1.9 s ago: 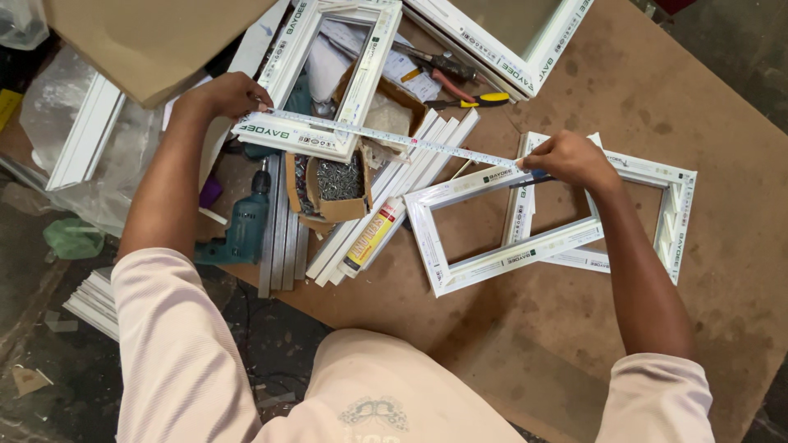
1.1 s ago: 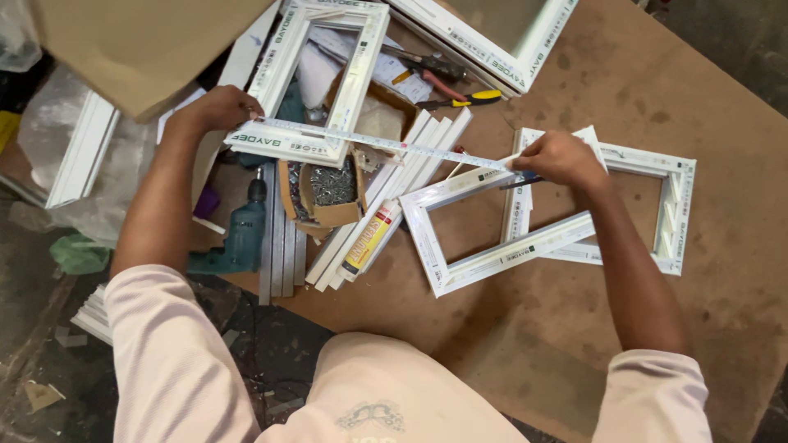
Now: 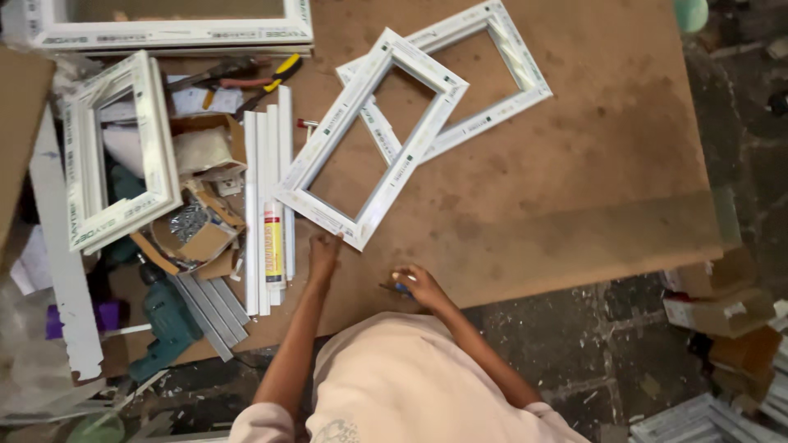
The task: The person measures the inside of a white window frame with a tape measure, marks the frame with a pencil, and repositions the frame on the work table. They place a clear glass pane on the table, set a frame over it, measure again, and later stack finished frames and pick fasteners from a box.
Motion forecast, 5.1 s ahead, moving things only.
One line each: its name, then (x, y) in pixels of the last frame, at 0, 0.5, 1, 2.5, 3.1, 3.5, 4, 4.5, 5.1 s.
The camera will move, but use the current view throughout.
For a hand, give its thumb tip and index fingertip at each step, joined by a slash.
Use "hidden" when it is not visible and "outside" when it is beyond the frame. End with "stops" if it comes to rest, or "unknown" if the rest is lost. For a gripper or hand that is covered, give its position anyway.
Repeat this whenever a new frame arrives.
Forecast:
blue and white tape measure: (401, 285) (472, 307) (519, 285) (499, 283) (463, 256) (507, 261) (517, 262) (557, 245) (554, 242)
long clear glass pane: (566, 251) (566, 251) (566, 251) (506, 231) (510, 228) (508, 234) (496, 234) (497, 232) (491, 228)
white rectangular window frame: (371, 139) (388, 120) (425, 73) (427, 80) stops
left hand: (345, 227)/(332, 224) (368, 194)/(357, 189) (401, 139)/(390, 142) (389, 270)/(361, 238) (394, 265)/(369, 236) (396, 273)/(371, 233) (383, 277)/(363, 236) (399, 266)/(376, 242) (463, 291)/(439, 270)
right hand: (387, 270)/(387, 265) (461, 290)/(455, 289) (507, 268)/(505, 264) (480, 272)/(496, 252) (454, 244)/(453, 228) (490, 246)/(491, 238) (504, 254)/(508, 240) (544, 237)/(544, 223) (550, 228)/(540, 226)

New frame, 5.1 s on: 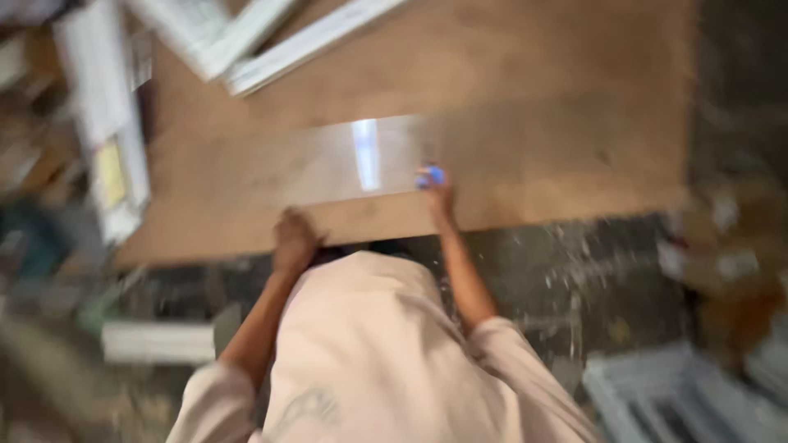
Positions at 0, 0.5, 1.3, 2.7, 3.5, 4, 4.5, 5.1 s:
blue and white tape measure: (431, 176) (423, 167) (377, 142) (354, 139) (308, 138) (395, 129) (468, 226) (442, 248)
long clear glass pane: (400, 154) (388, 151) (348, 159) (361, 177) outside (217, 23) (497, 148) (430, 191)
left hand: (330, 227)/(302, 202) (281, 204)/(251, 177) (291, 215)/(261, 172) (241, 232)/(238, 227) outside unknown
right hand: (421, 159)/(420, 155) (409, 138)/(414, 133) (373, 138)/(349, 110) (336, 166)/(342, 145) (300, 166)/(315, 148) (341, 157)/(365, 143) (457, 207)/(450, 213) (438, 219)/(436, 227)

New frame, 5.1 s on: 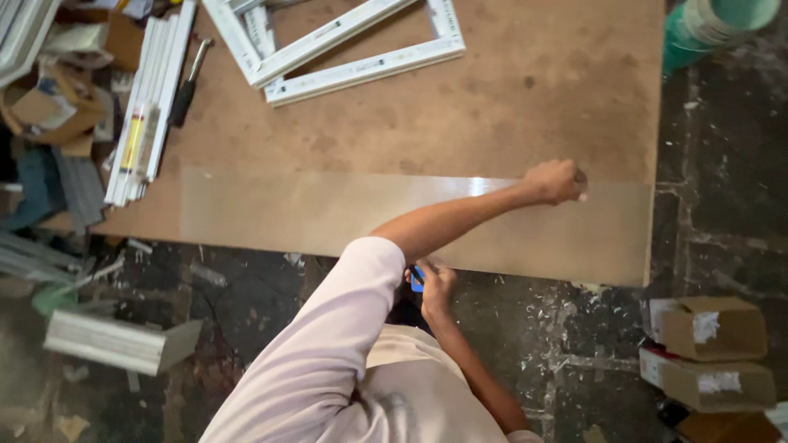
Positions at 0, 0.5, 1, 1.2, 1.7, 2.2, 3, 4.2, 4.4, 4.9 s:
blue and white tape measure: (417, 279) (415, 287) (412, 294) (472, 275) (482, 258) (466, 242) (50, 147) (88, 235) (137, 226) (237, 206)
long clear glass pane: (416, 224) (362, 206) (347, 204) (346, 208) (348, 204) (356, 205) (321, 192) (336, 194) stops
small white window frame with green lettering: (18, 27) (18, 27) (18, 27) (18, 27) (18, 27) (18, 27) (18, 27) (159, 137) (284, 216) (324, 204)
left hand: (588, 197)/(587, 189) (538, 198)/(541, 181) (512, 201)/(521, 172) (425, 215)/(401, 185) (388, 223)/(358, 185) (391, 228)/(365, 195) (36, 119)/(44, 116) (58, 202)/(77, 172) (178, 204)/(198, 189) (246, 174)/(265, 176)
right hand: (418, 251)/(416, 259) (398, 220)/(392, 223) (405, 256)/(397, 263) (457, 256)/(462, 247) (480, 242)/(479, 224) (455, 225)/(457, 220) (219, 196)/(235, 171) (343, 160)/(333, 168) (393, 151)/(379, 153) (413, 194)/(436, 200)

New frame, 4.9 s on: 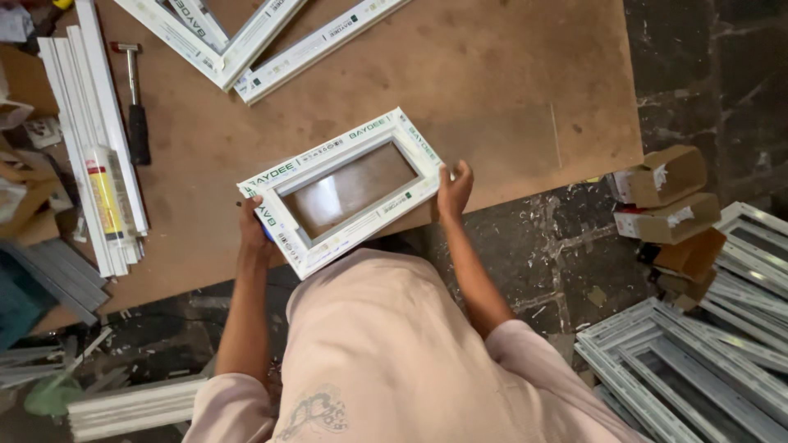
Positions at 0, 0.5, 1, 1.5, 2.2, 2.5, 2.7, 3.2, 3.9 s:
blue and white tape measure: (262, 225) (357, 278) (397, 250) (358, 216) (432, 190) (457, 179) (477, 187) (470, 180) (478, 174)
small white window frame with green lettering: (345, 191) (414, 160) (417, 145) (397, 149) stops
left hand: (259, 189)/(276, 184) (380, 243)/(372, 260) (395, 224)/(394, 224) (349, 192)/(340, 183) (423, 188)/(420, 187) (397, 194)/(390, 185) (387, 199)/(383, 196) (383, 204)/(380, 205) (379, 200)/(380, 197)
right hand: (437, 152)/(456, 150) (428, 152)/(442, 137) (408, 128)/(393, 99) (364, 137)/(365, 104) (423, 198)/(423, 184) (446, 184)/(444, 170) (471, 187)/(460, 161) (464, 177)/(460, 154) (471, 175)/(464, 155)

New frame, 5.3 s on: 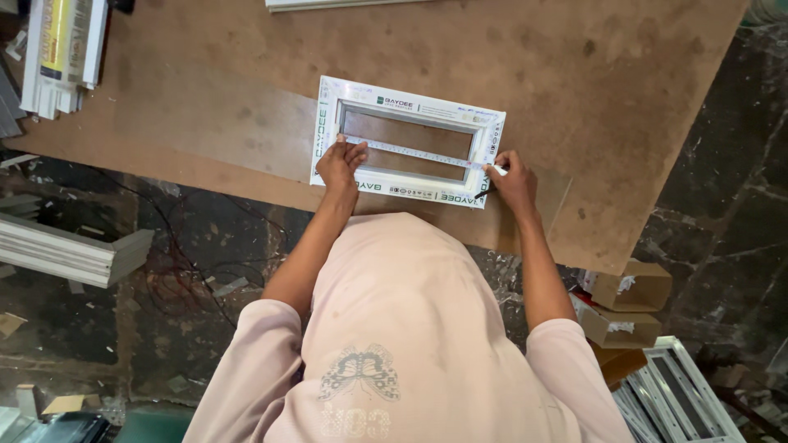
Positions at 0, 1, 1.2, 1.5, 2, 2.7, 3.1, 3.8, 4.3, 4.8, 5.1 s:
blue and white tape measure: (496, 170) (504, 171) (504, 172) (505, 172) (506, 169) (504, 167) (505, 169) (504, 168) (500, 184) (479, 212) (562, 174)
small white window frame with green lettering: (408, 141) (408, 141) (408, 141) (408, 141) (408, 141) (408, 141) (408, 141) (408, 141) (408, 141) (422, 136) (543, 84)
left hand: (340, 123)/(351, 130) (334, 121)/(346, 132) (333, 124)/(345, 132) (333, 126)/(345, 133) (333, 123)/(345, 133) (334, 121)/(345, 126) (333, 121)/(345, 131) (334, 121)/(345, 130) (371, 149)/(372, 145) (350, 145)/(334, 142) (460, 99)/(461, 77)
right hand: (478, 160)/(496, 157) (481, 160)/(499, 159) (481, 160)/(499, 161) (482, 160)/(499, 159) (482, 158)/(500, 157) (481, 157)/(498, 155) (481, 157)/(499, 156) (481, 156)/(500, 157) (504, 162)/(521, 148) (483, 184)/(492, 187) (593, 153)/(586, 147)

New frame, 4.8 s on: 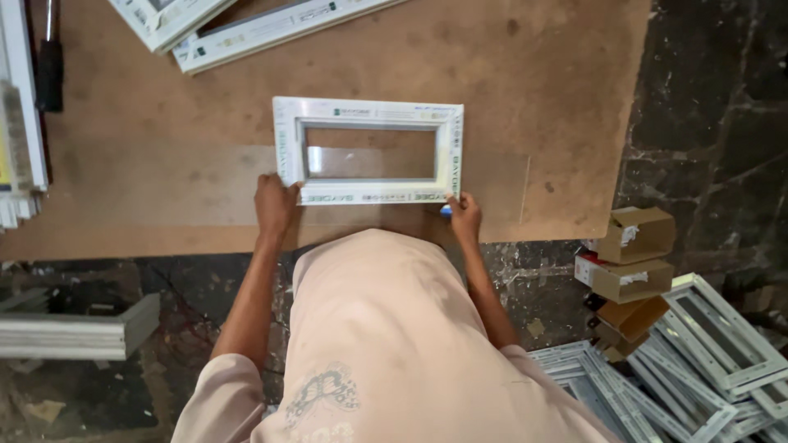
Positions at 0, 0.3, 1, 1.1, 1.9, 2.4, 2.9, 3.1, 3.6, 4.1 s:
blue and white tape measure: (447, 209) (515, 155) (393, 210) (399, 201) outside outside outside outside (142, 52) (113, 58)
small white window frame with green lettering: (369, 151) (470, 74) (483, 61) stops
left hand: (304, 177)/(287, 178) (390, 111)/(387, 87) (391, 205)/(397, 201) (400, 202)/(402, 199) (448, 84)/(442, 87) (440, 73)/(443, 73) (433, 78)/(433, 78) (348, 116)/(348, 112) (157, 220)/(156, 215) (149, 207)/(134, 206)
right hand: (444, 182)/(454, 181) (538, 128)/(531, 122) (368, 206)/(373, 185) (375, 204)/(378, 177) (488, 21)/(479, 16) outside outside outside (120, 54)/(127, 48) (95, 55)/(93, 46)

